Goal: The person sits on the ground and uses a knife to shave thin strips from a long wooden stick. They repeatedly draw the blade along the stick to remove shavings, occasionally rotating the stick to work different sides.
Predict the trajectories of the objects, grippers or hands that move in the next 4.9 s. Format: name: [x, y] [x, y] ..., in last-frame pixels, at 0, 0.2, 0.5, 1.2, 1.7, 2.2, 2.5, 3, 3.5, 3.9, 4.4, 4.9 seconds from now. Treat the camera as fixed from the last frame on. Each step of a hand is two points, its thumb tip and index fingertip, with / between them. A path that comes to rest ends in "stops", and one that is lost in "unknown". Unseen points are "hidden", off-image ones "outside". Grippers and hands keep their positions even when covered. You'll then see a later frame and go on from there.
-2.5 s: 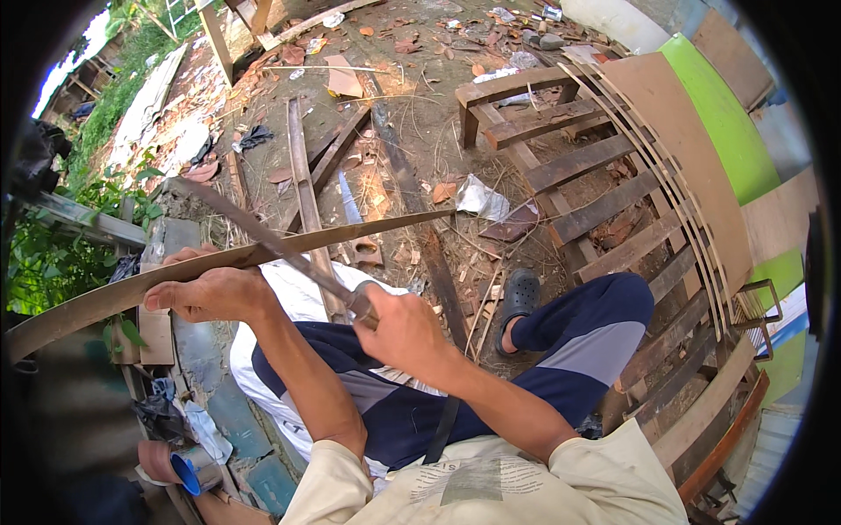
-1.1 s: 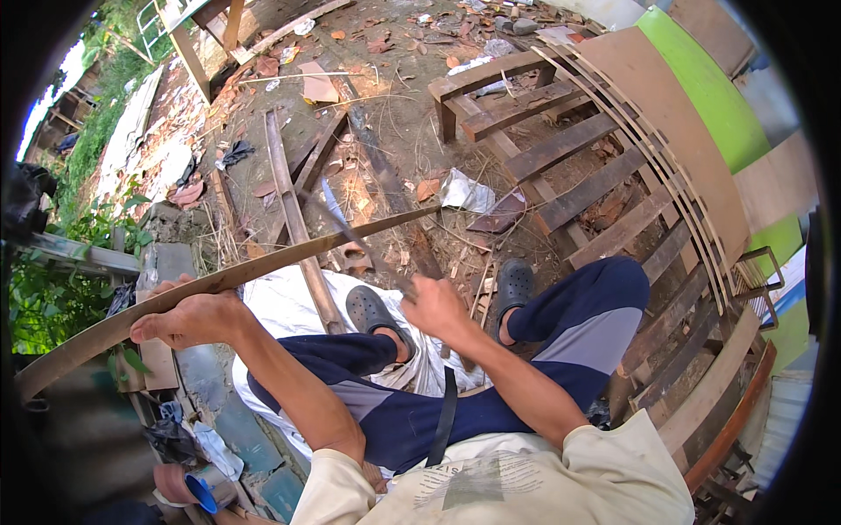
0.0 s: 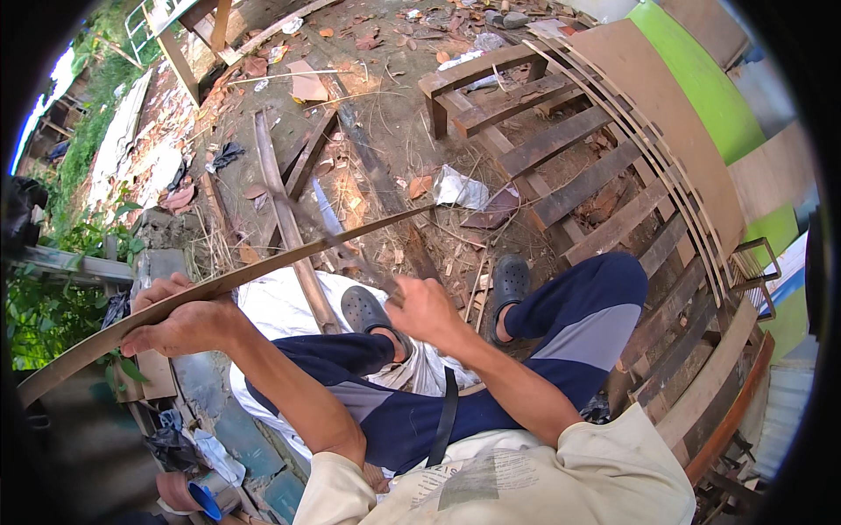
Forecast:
long bamboo strip: [269, 265] [266, 278] [267, 281] [261, 288] [256, 287] [263, 281] [272, 274] [274, 273] [286, 275] stops
long knife with wooden handle: [348, 251] [308, 275] [318, 278] [316, 295] [351, 267] [397, 248] [424, 249] [356, 259] [392, 255] [358, 265] [331, 278] [342, 278]
left hand: [122, 360]/[157, 310] [124, 369]/[165, 321] [127, 375]/[167, 326] [131, 377]/[166, 332] [132, 376]/[167, 331] [131, 371]/[167, 324] [130, 363]/[166, 321] [123, 363]/[163, 319] [126, 368]/[165, 329] stops
right hand: [393, 305]/[402, 296] [380, 314]/[388, 304] [385, 330]/[394, 315] [377, 349]/[389, 333] [392, 321]/[407, 313] [425, 296]/[431, 290] [436, 286]/[442, 284] [405, 299]/[410, 289] [425, 296]/[431, 294] [407, 304]/[413, 300] [401, 315]/[408, 308] [408, 302]/[415, 295]

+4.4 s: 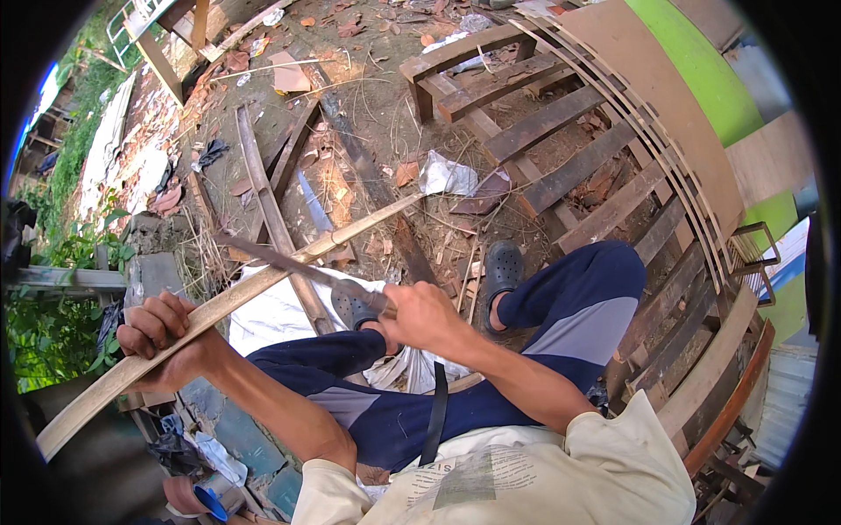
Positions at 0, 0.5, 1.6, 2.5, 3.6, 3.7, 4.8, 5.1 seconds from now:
long bamboo strip: [267, 277] [270, 274] [292, 269] [241, 278] [210, 202] [203, 194] [334, 125] [394, 179]
long knife with wooden handle: [315, 276] [328, 274] [384, 251] [429, 241] [375, 171] [368, 163] [551, 74] [558, 115]
left hand: [118, 391]/[152, 347] [117, 388]/[150, 346] [106, 378]/[140, 346] [109, 353]/[140, 315] [228, 200]/[222, 195] [222, 190]/[218, 183] [329, 129]/[329, 160] [382, 164]/[385, 209]
right hand: [389, 311]/[396, 303] [396, 296]/[403, 288] [422, 291]/[428, 285] [442, 270]/[451, 264] [419, 231]/[434, 230] [414, 225]/[430, 223] [487, 127]/[496, 133] [483, 127]/[502, 129]

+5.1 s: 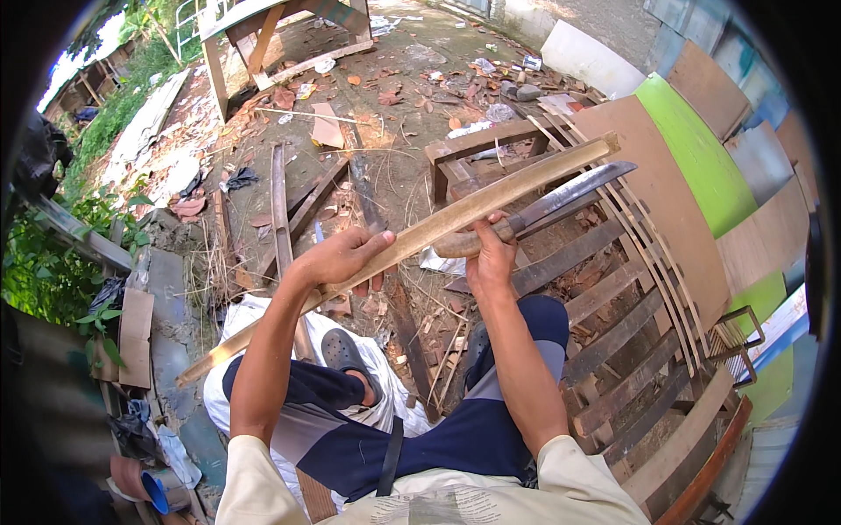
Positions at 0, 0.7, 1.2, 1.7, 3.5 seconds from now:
long bamboo strip: [398, 247] [413, 237] [376, 245] [276, 275] [263, 305]
long knife with wooden handle: [539, 210] [538, 212] [520, 225] [454, 261] [298, 327]
left hand: [391, 233]/[386, 270] [378, 250]/[364, 266] [269, 281]/[252, 288] [162, 322]/[187, 284] [203, 295]/[233, 309]
right hand: [476, 215]/[491, 218] [487, 210]/[487, 212] [472, 218]/[475, 214] [439, 241]/[437, 242] [335, 372]/[345, 369]

